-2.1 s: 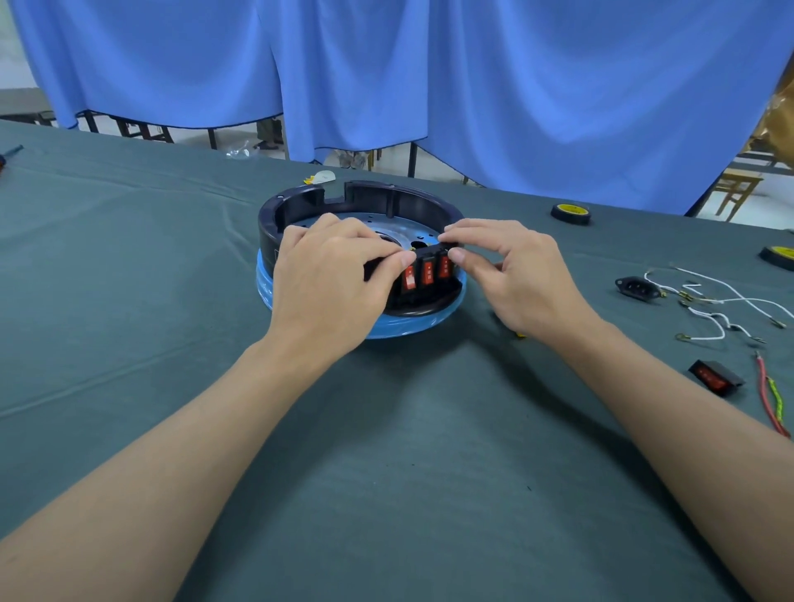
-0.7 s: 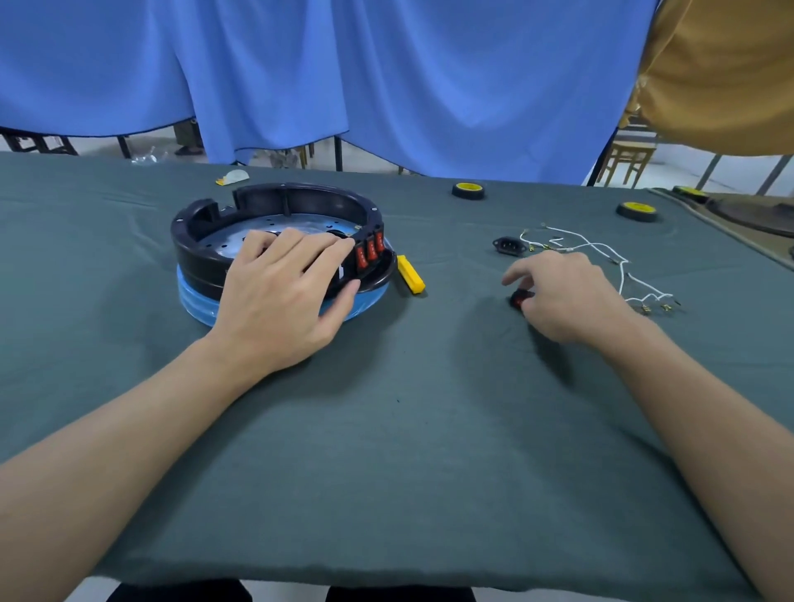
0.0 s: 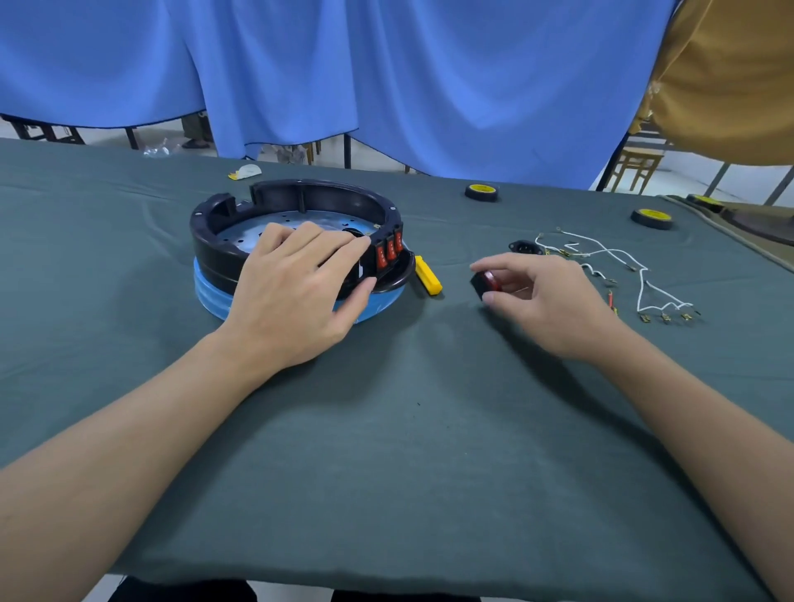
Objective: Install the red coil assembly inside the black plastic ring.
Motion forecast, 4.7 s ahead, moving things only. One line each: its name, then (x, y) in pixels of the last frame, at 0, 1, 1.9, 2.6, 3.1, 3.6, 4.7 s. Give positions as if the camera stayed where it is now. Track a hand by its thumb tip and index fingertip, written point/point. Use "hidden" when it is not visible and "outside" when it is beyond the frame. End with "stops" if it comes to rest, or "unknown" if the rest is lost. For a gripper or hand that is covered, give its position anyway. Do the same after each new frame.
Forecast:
red rocker switch: (485, 283) (369, 258) (365, 262) (360, 263) (356, 262) (356, 262) (340, 262)
left hand: (364, 267)/(355, 237) (335, 261)/(330, 235) (337, 261)/(331, 238) (338, 261)/(332, 242) (336, 260)/(335, 241) (337, 264)/(336, 243) (344, 236)/(337, 246)
right hand: (486, 296)/(469, 271) (374, 261)/(362, 240) (363, 274)/(382, 280) (353, 277)/(355, 251) (346, 274)/(351, 251) (353, 265)/(354, 253) (345, 246)/(340, 238)

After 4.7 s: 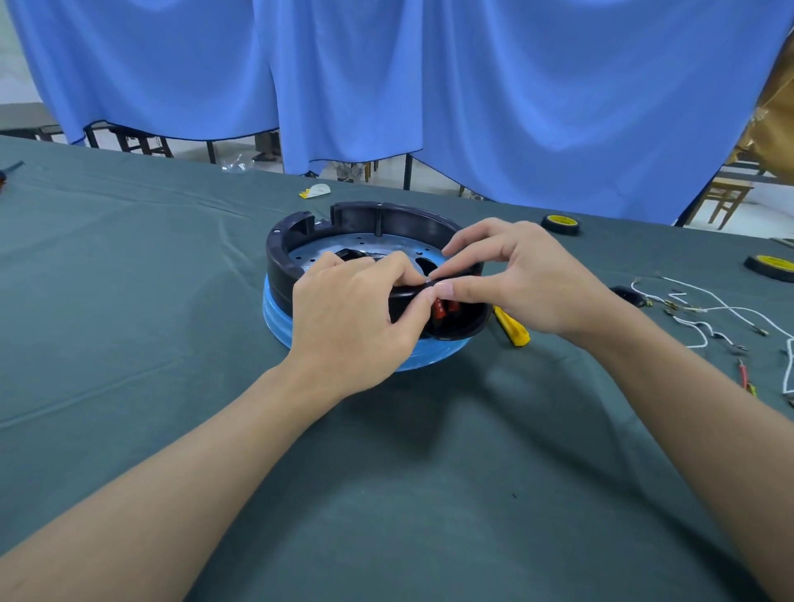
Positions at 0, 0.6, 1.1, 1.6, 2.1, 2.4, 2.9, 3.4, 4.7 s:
black plastic ring housing with blue base: (372, 283) (372, 282) (369, 281) (367, 281) (370, 279) (371, 279) (373, 282) (372, 283) (386, 295)
red rocker switch: (426, 307) (430, 304) (427, 305) (426, 306) (426, 307) (427, 309) (425, 305) (426, 306) (470, 274)
black power socket: (629, 295) (629, 295) (629, 295) (629, 295) (592, 294) (574, 293) (548, 292) (520, 318) (515, 258)
left hand: (434, 279)/(422, 287) (435, 311)/(411, 282) (426, 304)/(409, 284) (423, 281)/(409, 287) (414, 274)/(401, 278) (418, 277)/(405, 282) (318, 219)/(326, 233) (296, 221)/(288, 217) (293, 249)/(291, 198)
right hand: (432, 289)/(426, 279) (441, 303)/(431, 268) (434, 306)/(427, 269) (429, 278)/(416, 270) (578, 278)/(582, 264) (610, 317)/(614, 309) (557, 290)/(539, 272) (500, 330)/(479, 304) (501, 269)/(496, 235)

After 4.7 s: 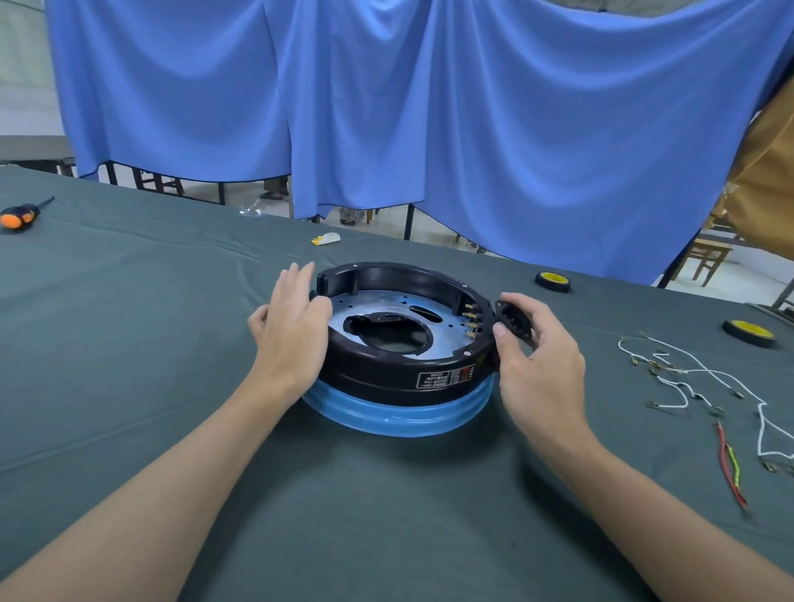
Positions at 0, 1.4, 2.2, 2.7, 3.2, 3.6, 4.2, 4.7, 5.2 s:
black plastic ring housing with blue base: (397, 346) (415, 357) (403, 362) stops
red rocker switch: (473, 331) hidden (427, 293) (437, 293) hidden hidden hidden hidden hidden
black power socket: (514, 320) (435, 317) (444, 322) (417, 343) (408, 347) (436, 302) (437, 291) (436, 298) (427, 319)
left hand: (316, 302)/(314, 254) (355, 285)/(357, 342) (342, 276)/(334, 341) (343, 282)/(338, 360) (361, 286)/(350, 356) (420, 307)/(418, 300) (429, 299)/(403, 280) (429, 304)/(420, 274) (407, 294)/(415, 291)
right hand: (501, 328)/(496, 298) (444, 328)/(437, 283) (462, 317)/(435, 290) (427, 331)/(411, 316) (426, 341)/(417, 308) (445, 313)/(430, 269) (456, 284)/(419, 278) (453, 297)/(414, 278) (420, 340)/(428, 305)

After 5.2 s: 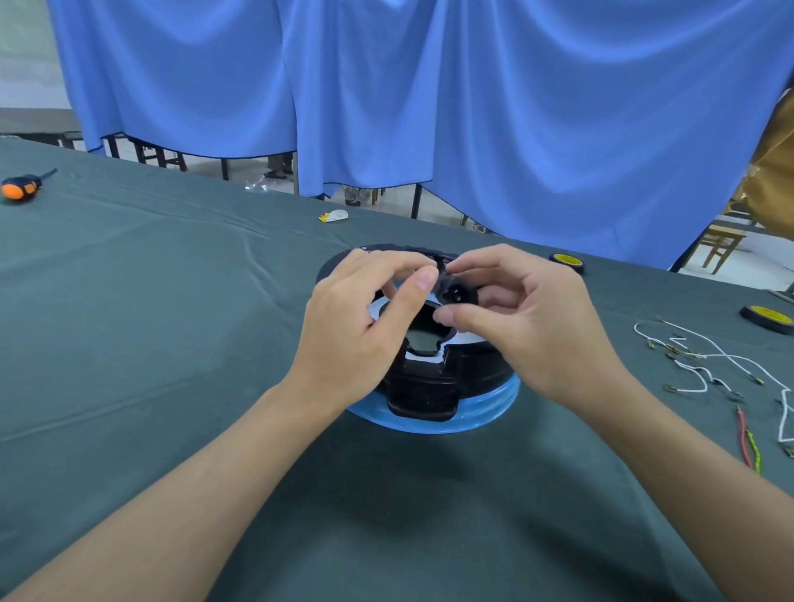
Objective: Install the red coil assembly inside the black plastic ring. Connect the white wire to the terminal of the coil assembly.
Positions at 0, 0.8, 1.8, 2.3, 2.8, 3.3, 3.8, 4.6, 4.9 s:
black plastic ring housing with blue base: (416, 339) (416, 342) (418, 342) (412, 340) (422, 331) (412, 343) (434, 332) (430, 331) (428, 331)
red rocker switch: hidden (446, 278) (446, 279) (445, 274) (450, 266) (407, 266) (431, 266) (442, 274) (439, 276)
black power socket: (454, 290) (427, 339) (425, 355) (423, 356) (430, 348) hidden hidden hidden hidden
branched white wire with brass terminals: (784, 395) (784, 395) (784, 395) (784, 395) (784, 395) (784, 395) (784, 395) (784, 395) outside
left hand: (426, 268)/(434, 265) (414, 320)/(411, 324) (427, 325)/(389, 351) (431, 340)/(362, 348) (425, 300)/(379, 342) (507, 338)/(466, 340) (556, 343)/(523, 330) (541, 334)/(495, 335) (540, 336)/(493, 334)
right hand: (438, 316)/(447, 280) (452, 333)/(439, 325) (432, 331)/(435, 345) (427, 332)/(422, 333) (440, 321)/(440, 273) (489, 318)/(501, 272) (630, 328)/(614, 323) outside/(750, 411) outside/(780, 418)

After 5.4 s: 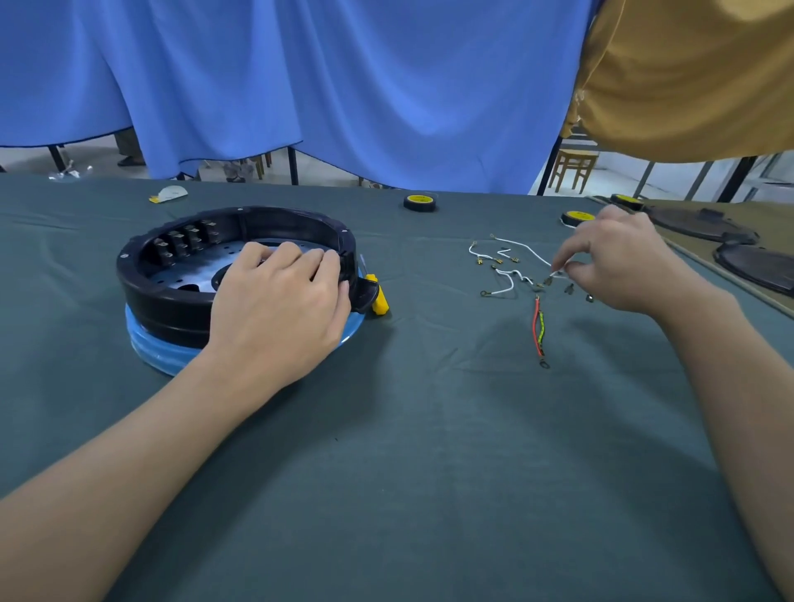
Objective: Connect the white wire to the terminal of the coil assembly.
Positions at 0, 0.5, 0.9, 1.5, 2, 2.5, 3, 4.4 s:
black plastic ring housing with blue base: (242, 292) (243, 291) (239, 294) (239, 294) (239, 294) (239, 320) stops
red rocker switch: (211, 231) (201, 219) (195, 218) (186, 217) (180, 225) (174, 233) (167, 240) (163, 242)
branched white wire with brass terminals: (561, 274) (416, 226) (274, 177) (218, 189) (235, 214) (213, 250) (220, 277) (214, 275)
left hand: (335, 270)/(305, 287) (331, 242)/(326, 244) (259, 175)/(263, 175) (158, 179)/(159, 181) (208, 220)/(214, 215) (191, 235)/(189, 211) (197, 240)/(177, 222) (195, 244)/(181, 242)
right hand: (567, 261)/(547, 273) (425, 201)/(403, 204) (286, 144)/(267, 141) (218, 158)/(212, 160) (239, 205)/(236, 205) (212, 243)/(212, 247) (227, 264)/(216, 267) (222, 264)/(213, 263)

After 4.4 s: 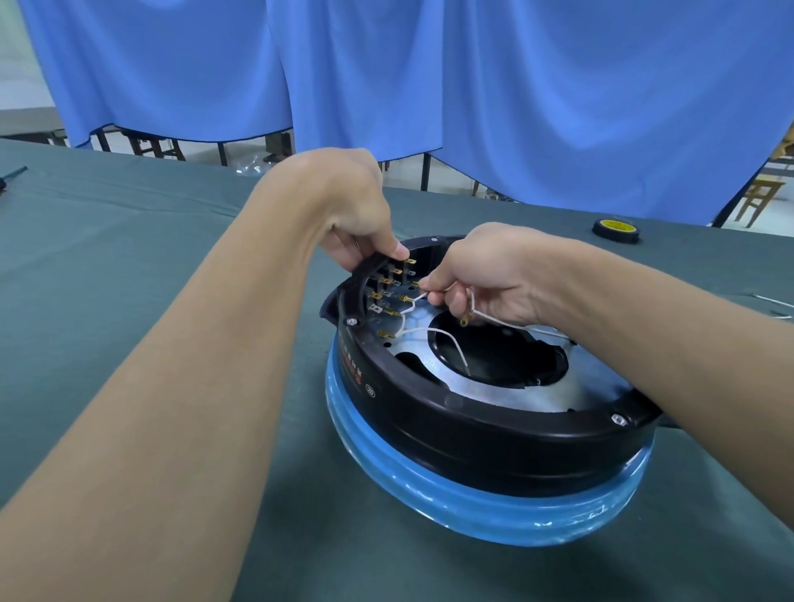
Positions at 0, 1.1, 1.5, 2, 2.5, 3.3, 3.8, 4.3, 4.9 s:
branched white wire with brass terminals: (418, 302) (418, 305) (414, 301) (406, 313) (414, 325) (415, 321) (410, 318) (405, 318) (404, 316)
left hand: (408, 263)/(386, 258) (414, 253)/(386, 251) (412, 256)/(384, 255) (409, 256)/(380, 258) (410, 253)/(381, 257) (396, 265)/(378, 259) stops
right hand: (429, 290)/(424, 290) (425, 286)/(419, 288) (421, 284)/(417, 291) (402, 297)/(417, 296) (407, 298)/(407, 300) (399, 297)/(407, 300) (401, 286)/(415, 297) (404, 292)/(408, 285) (410, 293)/(395, 293)

